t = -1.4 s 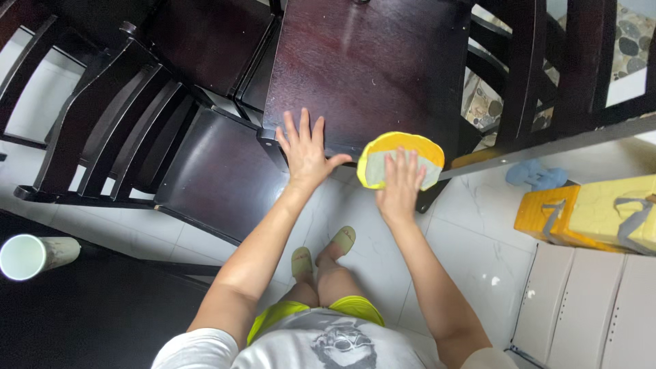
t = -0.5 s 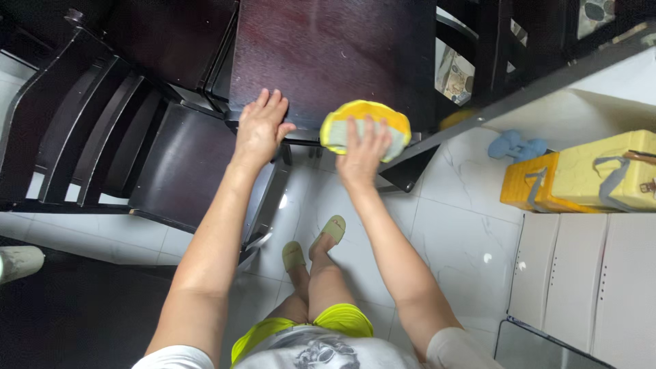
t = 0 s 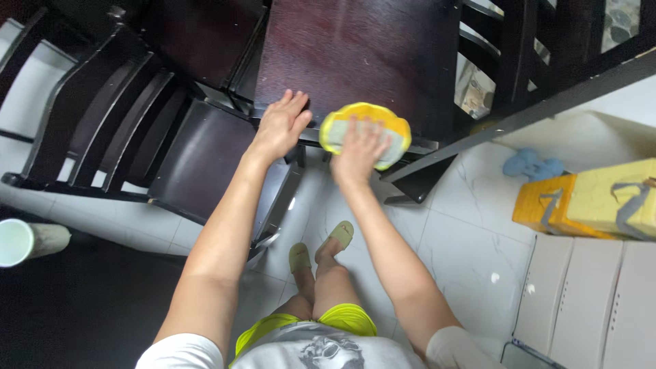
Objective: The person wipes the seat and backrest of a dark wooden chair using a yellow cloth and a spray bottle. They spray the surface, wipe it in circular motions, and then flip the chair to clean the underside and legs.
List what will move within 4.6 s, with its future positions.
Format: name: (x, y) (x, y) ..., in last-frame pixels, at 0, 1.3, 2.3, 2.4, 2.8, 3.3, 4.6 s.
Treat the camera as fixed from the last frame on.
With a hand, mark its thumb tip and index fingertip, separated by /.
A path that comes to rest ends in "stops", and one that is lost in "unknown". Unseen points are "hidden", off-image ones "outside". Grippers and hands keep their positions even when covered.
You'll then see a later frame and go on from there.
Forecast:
yellow cleaning cloth: (365, 133) (337, 126) (321, 54) (336, 65) (327, 53) (341, 55) (341, 55)
black striped spray bottle: hidden outside outside outside outside outside (222, 156)
left hand: (309, 114)/(303, 95) (289, 109)/(282, 76) (306, 140)/(290, 91) (306, 138)/(290, 88) (302, 138)/(286, 87) (306, 141)/(291, 92) (297, 112)/(287, 80)
right hand: (341, 150)/(355, 116) (331, 154)/(323, 121) (307, 84)/(307, 54) (319, 94)/(319, 65) (312, 67)/(320, 42) outside (215, 166)/(216, 151)

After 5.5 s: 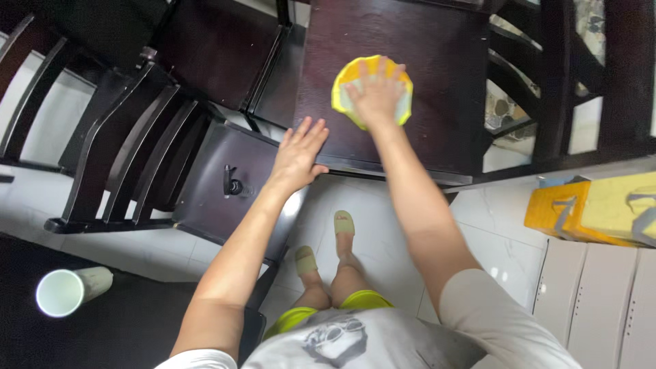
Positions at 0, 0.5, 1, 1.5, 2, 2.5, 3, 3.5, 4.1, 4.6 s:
yellow cleaning cloth: (372, 90) (438, 151) (418, 177) (446, 183) (442, 184) (375, 173) (374, 180) (495, 202) (533, 171) (569, 127)
left hand: (325, 173)/(325, 130) (328, 176)/(328, 135) (328, 174)/(329, 131) (326, 173)/(327, 130) (325, 172)/(326, 130) (322, 170)/(287, 125) (311, 165)/(294, 144) (300, 151)/(293, 130) (316, 139)/(310, 110) (303, 151)/(296, 125)
right hand: (348, 91)/(362, 63) (446, 141)/(446, 132) (410, 174)/(415, 163) (444, 181)/(448, 172) (432, 178)/(437, 169) (347, 173)/(345, 157) (354, 170)/(345, 158) (504, 176)/(548, 182) (544, 140)/(568, 152) (583, 75)/(614, 87)

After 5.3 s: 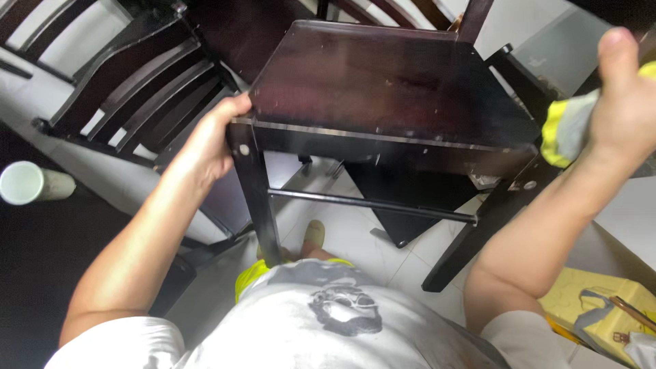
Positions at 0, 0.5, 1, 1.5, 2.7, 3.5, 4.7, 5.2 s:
yellow cleaning cloth: (576, 125) (487, 106) (458, 107) (432, 115) (403, 107) (374, 120) (327, 120) (286, 117)
dark wooden chair: (384, 108) (339, 124) (321, 138) (315, 153) (321, 134) (318, 130) (303, 130) (310, 132)
left hand: (245, 102)/(258, 97) (228, 140)/(226, 118) (227, 150)/(219, 132) (217, 155)/(206, 140) (247, 125)/(229, 121) (274, 125)/(259, 101) (254, 133)/(247, 86) (218, 99)/(195, 77)
right hand: (608, 49)/(601, 60) (497, 41)/(524, 52) (456, 53)/(481, 59) (419, 60)/(439, 65) (390, 73)/(404, 69) (359, 121)/(381, 96) (313, 141)/(313, 114) (276, 142)/(273, 114)

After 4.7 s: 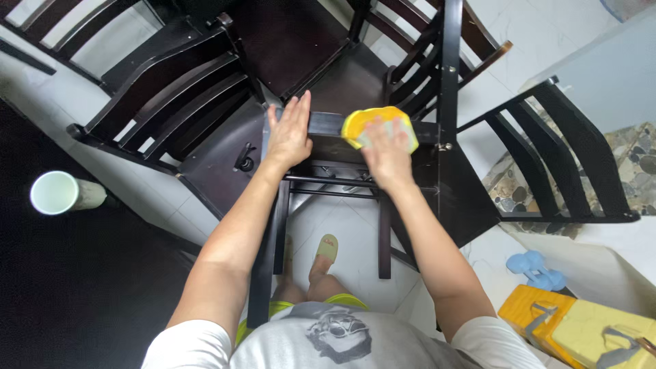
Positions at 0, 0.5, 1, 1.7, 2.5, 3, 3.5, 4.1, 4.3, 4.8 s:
yellow cleaning cloth: (379, 129) (339, 124) (342, 123) (346, 124) (413, 127) (408, 129) (395, 130) (347, 129) (363, 128) (344, 129)
dark wooden chair: (354, 138) (362, 141) (367, 138) (372, 137) (357, 133) (354, 133) (347, 132) (363, 140) (350, 139) (358, 138)
left hand: (304, 138)/(304, 91) (274, 103)/(251, 79) (270, 101)/(247, 80) (300, 108)/(284, 82) (317, 121)/(310, 99) (321, 124)/(311, 99) (321, 126)/(309, 98) (313, 124)/(303, 97) (306, 119)/(295, 89) (305, 122)/(312, 104)
right hand: (362, 149)/(365, 122) (326, 148)/(325, 120) (325, 142)/(326, 115) (328, 145)/(334, 117) (395, 139)/(411, 118) (388, 135)/(406, 115) (375, 141)/(389, 117) (331, 153)/(331, 125) (348, 148)/(350, 120) (331, 150)/(331, 123)

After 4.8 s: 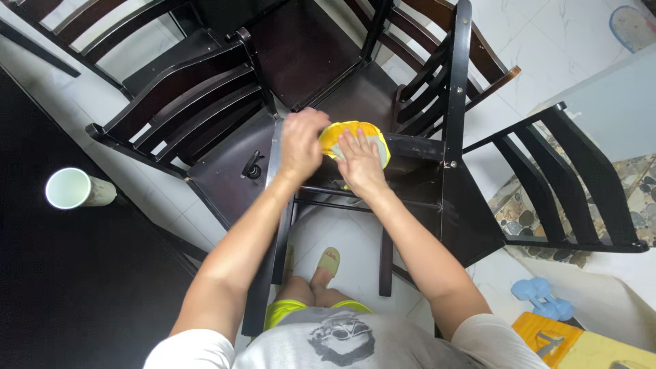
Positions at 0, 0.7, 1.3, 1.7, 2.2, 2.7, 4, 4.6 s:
yellow cleaning cloth: (355, 144) (353, 140) (320, 133) (324, 131) (314, 129) (352, 142) (336, 150) (355, 155)
black striped spray bottle: (252, 168) (252, 168) (252, 168) (252, 168) (252, 168) (252, 168) (250, 165) (244, 136)
left hand: (317, 135)/(325, 119) (417, 291)/(434, 283) (286, 176)/(268, 141) (289, 173)/(260, 136) (289, 173)/(259, 135) (287, 170)/(257, 134) (252, 162)/(242, 159) (259, 143)/(244, 123)
right hand: (341, 163)/(342, 137) (338, 156)/(339, 131) (305, 152)/(298, 123) (312, 150)/(300, 126) (297, 141)/(290, 122) (340, 155)/(332, 132) (365, 147)/(352, 138) (386, 155)/(368, 142)

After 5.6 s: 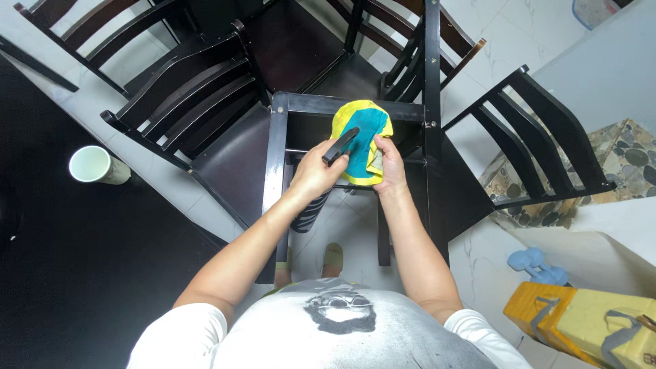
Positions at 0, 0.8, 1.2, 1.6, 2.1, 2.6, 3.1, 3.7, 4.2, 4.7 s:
yellow cleaning cloth: (362, 141) (379, 117) (344, 112) (353, 108) (353, 100) (348, 99) (347, 102) (341, 106) (310, 105) (301, 105)
black striped spray bottle: (321, 187) (264, 133) (212, 116) (246, 142) (257, 152) stops
left hand: (346, 158)/(344, 146) (270, 123)/(256, 100) (230, 115)/(203, 97) (255, 147)/(233, 125) (266, 162)/(245, 138) (273, 168)/(260, 140) (306, 158)/(288, 129) (297, 151)/(286, 125) stops
right hand: (378, 136)/(367, 127) (380, 113)/(379, 98) (330, 120)/(329, 99) (341, 107)/(351, 92) (353, 99)/(353, 90) (346, 101)/(349, 88) (342, 102)/(345, 92) (326, 114)/(320, 94) (297, 119)/(293, 99) (290, 123)/(282, 103)

